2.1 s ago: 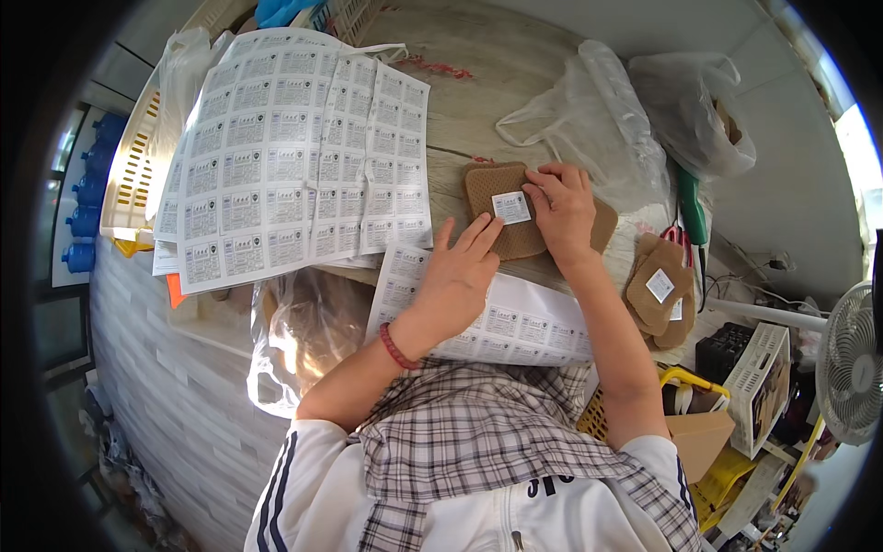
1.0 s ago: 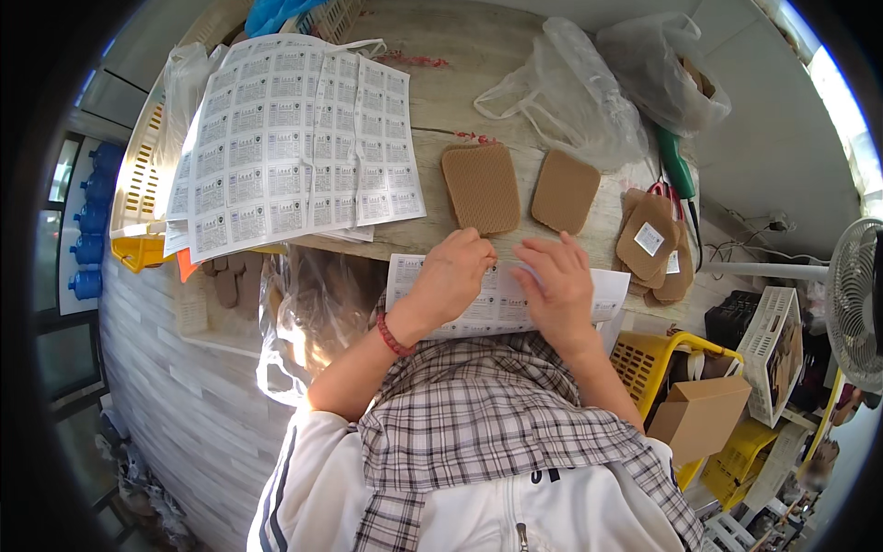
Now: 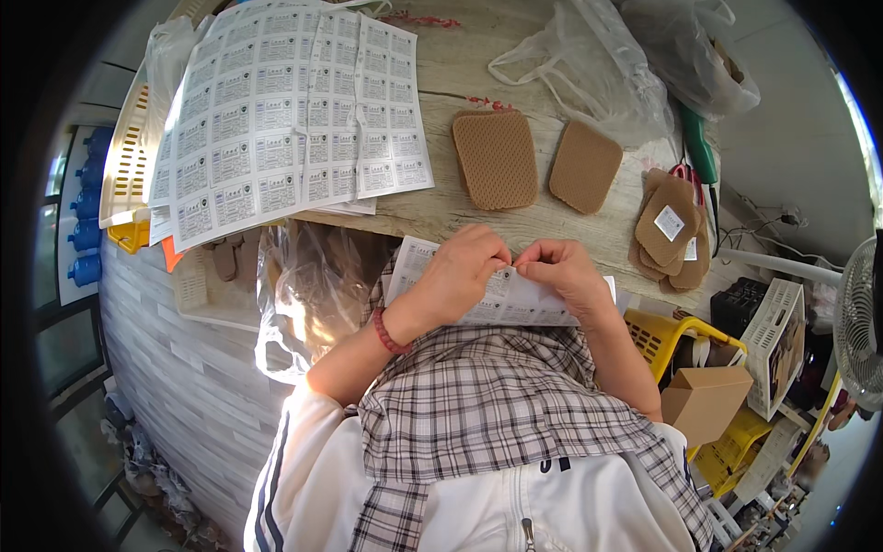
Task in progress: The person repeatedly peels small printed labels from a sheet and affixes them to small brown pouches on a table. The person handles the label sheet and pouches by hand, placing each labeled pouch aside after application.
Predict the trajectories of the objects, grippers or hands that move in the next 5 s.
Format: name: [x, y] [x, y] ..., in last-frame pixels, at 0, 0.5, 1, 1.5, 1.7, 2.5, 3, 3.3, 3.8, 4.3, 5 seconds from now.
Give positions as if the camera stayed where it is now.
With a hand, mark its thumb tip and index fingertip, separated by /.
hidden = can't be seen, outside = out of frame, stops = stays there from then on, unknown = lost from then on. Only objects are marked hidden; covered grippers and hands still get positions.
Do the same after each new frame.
folded white label sheet: [499, 290] [504, 291] [505, 288] [511, 275] [514, 265] [514, 265] [514, 265] [514, 265] [514, 265] [514, 265] [525, 279]
small brown pouch: [495, 159] [495, 159] [495, 159] [495, 159] [495, 159] [495, 159] [495, 159] [499, 157] [497, 157] [517, 155] [660, 221]
small printed white label: hidden hidden hidden [539, 259] [530, 163] [507, 156] [506, 158] [504, 157] [502, 155] [520, 150] [660, 221]
left hand: [500, 263]/[501, 261] [496, 259]/[496, 256] [482, 252]/[481, 250] [469, 231]/[464, 230] [475, 218]/[476, 216] [472, 218]/[476, 217] [471, 222]/[477, 217] [472, 223]/[478, 217] [474, 220]/[477, 215] [473, 219]/[473, 218] [491, 241]/[488, 240]
right hand: [518, 267]/[516, 266] [515, 274]/[518, 266] [514, 266]/[520, 260] [557, 238]/[561, 234] [548, 152]/[547, 153] [521, 145]/[524, 142] [520, 145]/[522, 142] [524, 145]/[527, 128] [529, 136]/[528, 123] [547, 140]/[550, 133] [534, 241]/[531, 231]

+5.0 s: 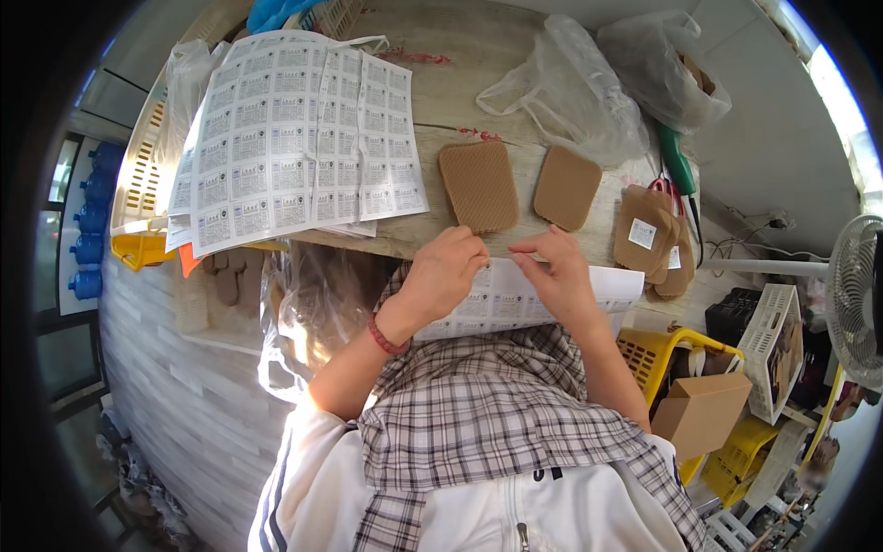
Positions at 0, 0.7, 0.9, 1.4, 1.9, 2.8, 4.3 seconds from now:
small printed white label: hidden hidden hidden hidden [511, 239] [489, 180] [485, 181]
left hand: [484, 259]/[481, 259] [477, 271]/[477, 271] [477, 269]/[477, 271] [460, 268]/[459, 269] [459, 249]/[454, 250] [470, 242]/[466, 240] [471, 244]/[465, 244]
right hand: [523, 259]/[520, 250] [495, 276]/[499, 271] [491, 281]/[492, 270] [489, 277]/[491, 271] [529, 228]/[527, 231] [503, 172]/[504, 169] [511, 162]/[511, 147]

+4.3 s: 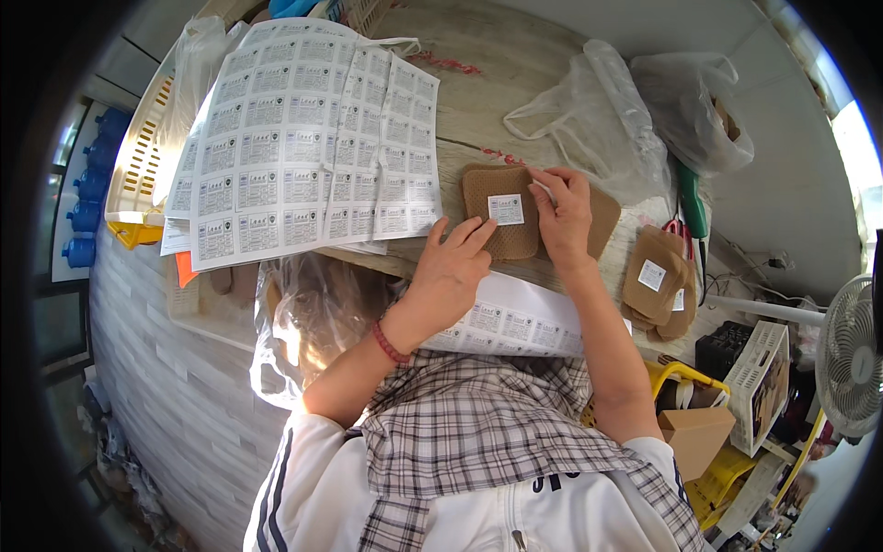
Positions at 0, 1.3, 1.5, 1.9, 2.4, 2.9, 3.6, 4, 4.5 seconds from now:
small brown pouch: [504, 213] [650, 264] stops
thin brown pouch piece: hidden [494, 207] [517, 153] [341, 232] hidden hidden hidden hidden hidden
small printed white label: [505, 210] [651, 264] stops
left hand: [482, 271]/[476, 270] [479, 271]/[474, 269] [484, 273]/[478, 272] [490, 276]/[489, 269] [458, 280]/[463, 275] [456, 277]/[454, 279] [455, 278]/[449, 283] [460, 282]/[458, 290] [469, 284]/[464, 285]
right hand: [531, 190]/[533, 174] [511, 203]/[510, 183] [530, 164]/[531, 159] [434, 252]/[420, 215] [496, 299]/[494, 278] [485, 300]/[485, 287] [487, 299]/[482, 293] [475, 308]/[477, 304] [473, 336]/[474, 332]

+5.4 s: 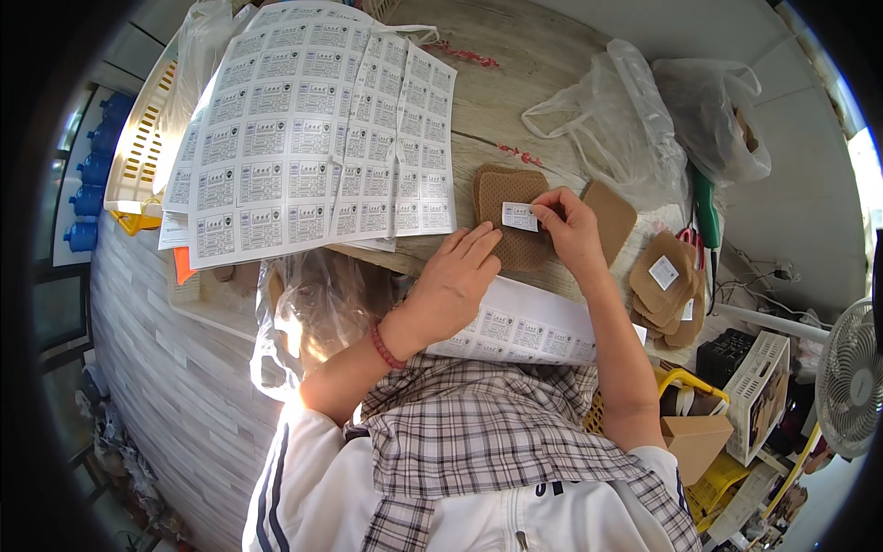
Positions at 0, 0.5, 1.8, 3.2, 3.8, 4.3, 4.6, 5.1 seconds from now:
small brown pouch: [515, 219] [515, 219] [524, 220] [665, 275] [653, 282] [594, 299] [568, 302] [544, 298]
small printed white label: [520, 215] [518, 217] [527, 211] [659, 266] [642, 265] [578, 279] [559, 282] [542, 280]
left hand: [479, 277]/[487, 269] [478, 277]/[485, 275] [479, 275]/[483, 274] [474, 270]/[471, 269] [483, 281]/[502, 247] [525, 259]/[531, 238] [526, 243]/[552, 243] [525, 244]/[544, 250]
right hand: [534, 209]/[537, 208] [533, 207]/[536, 205] [550, 197]/[551, 191] [697, 265]/[699, 261] [675, 261]/[670, 258] [625, 261]/[614, 255] [601, 268]/[615, 250] [557, 279]/[571, 264]

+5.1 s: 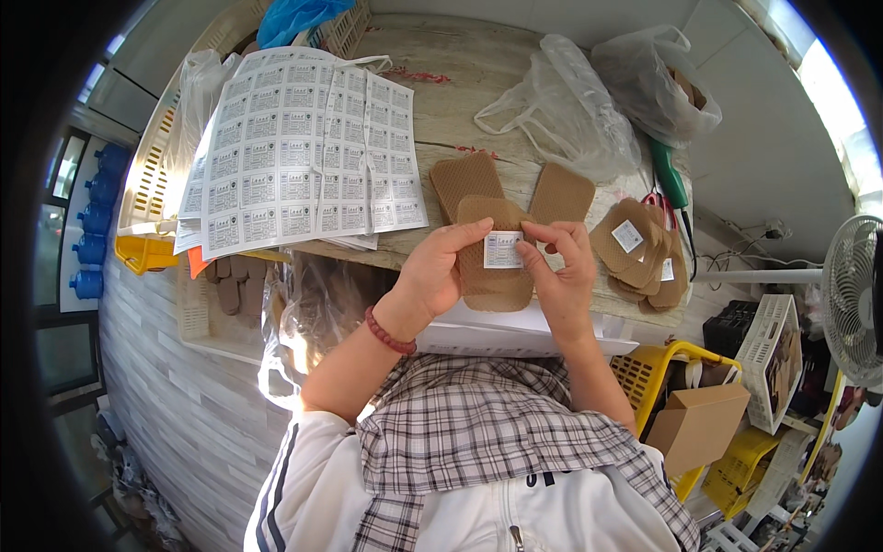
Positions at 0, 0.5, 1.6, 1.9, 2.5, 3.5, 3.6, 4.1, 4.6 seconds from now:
left hand: [482, 219]/[502, 224] [483, 216]/[504, 220] [474, 203]/[499, 214] [477, 208]/[502, 215] [482, 213]/[500, 217] [494, 242]/[506, 221] [493, 241]/[507, 220] [504, 258]/[505, 229] [503, 268]/[502, 239]
right hand: [518, 248]/[527, 231] [517, 251]/[526, 245] [522, 237]/[526, 235] [521, 237]/[527, 235] [519, 238]/[525, 235] [513, 245]/[537, 206] [517, 239]/[547, 207] [530, 235]/[528, 238] [515, 262]/[524, 236]

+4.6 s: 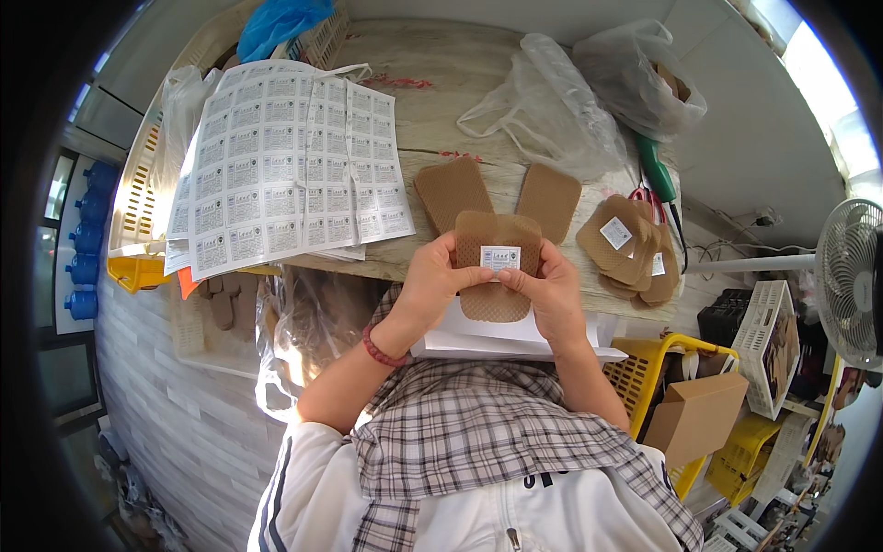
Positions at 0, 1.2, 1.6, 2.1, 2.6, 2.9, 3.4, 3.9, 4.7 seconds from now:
folded white label sheet: [508, 338] [459, 322] [467, 326] [461, 331] [460, 335] [458, 334] [460, 329] [464, 327] [466, 343]
small brown pouch: [498, 265] [621, 242] stops
small printed white label: [499, 261] [620, 242] stops
left hand: [492, 273]/[490, 243] [408, 309]/[408, 309] [381, 314]/[362, 287] [351, 333]/[334, 308] [350, 347]/[342, 335] [365, 361]/[365, 337] [363, 346]/[362, 315] [367, 350]/[365, 338] [455, 338]/[459, 326]
right hand: [504, 266]/[512, 239] [528, 322]/[527, 279] [546, 328]/[565, 290] [546, 332]/[570, 304] [549, 335]/[561, 327] [546, 345]/[551, 322] [546, 343]/[552, 307] [562, 333]/[564, 316] [557, 331]/[561, 324]

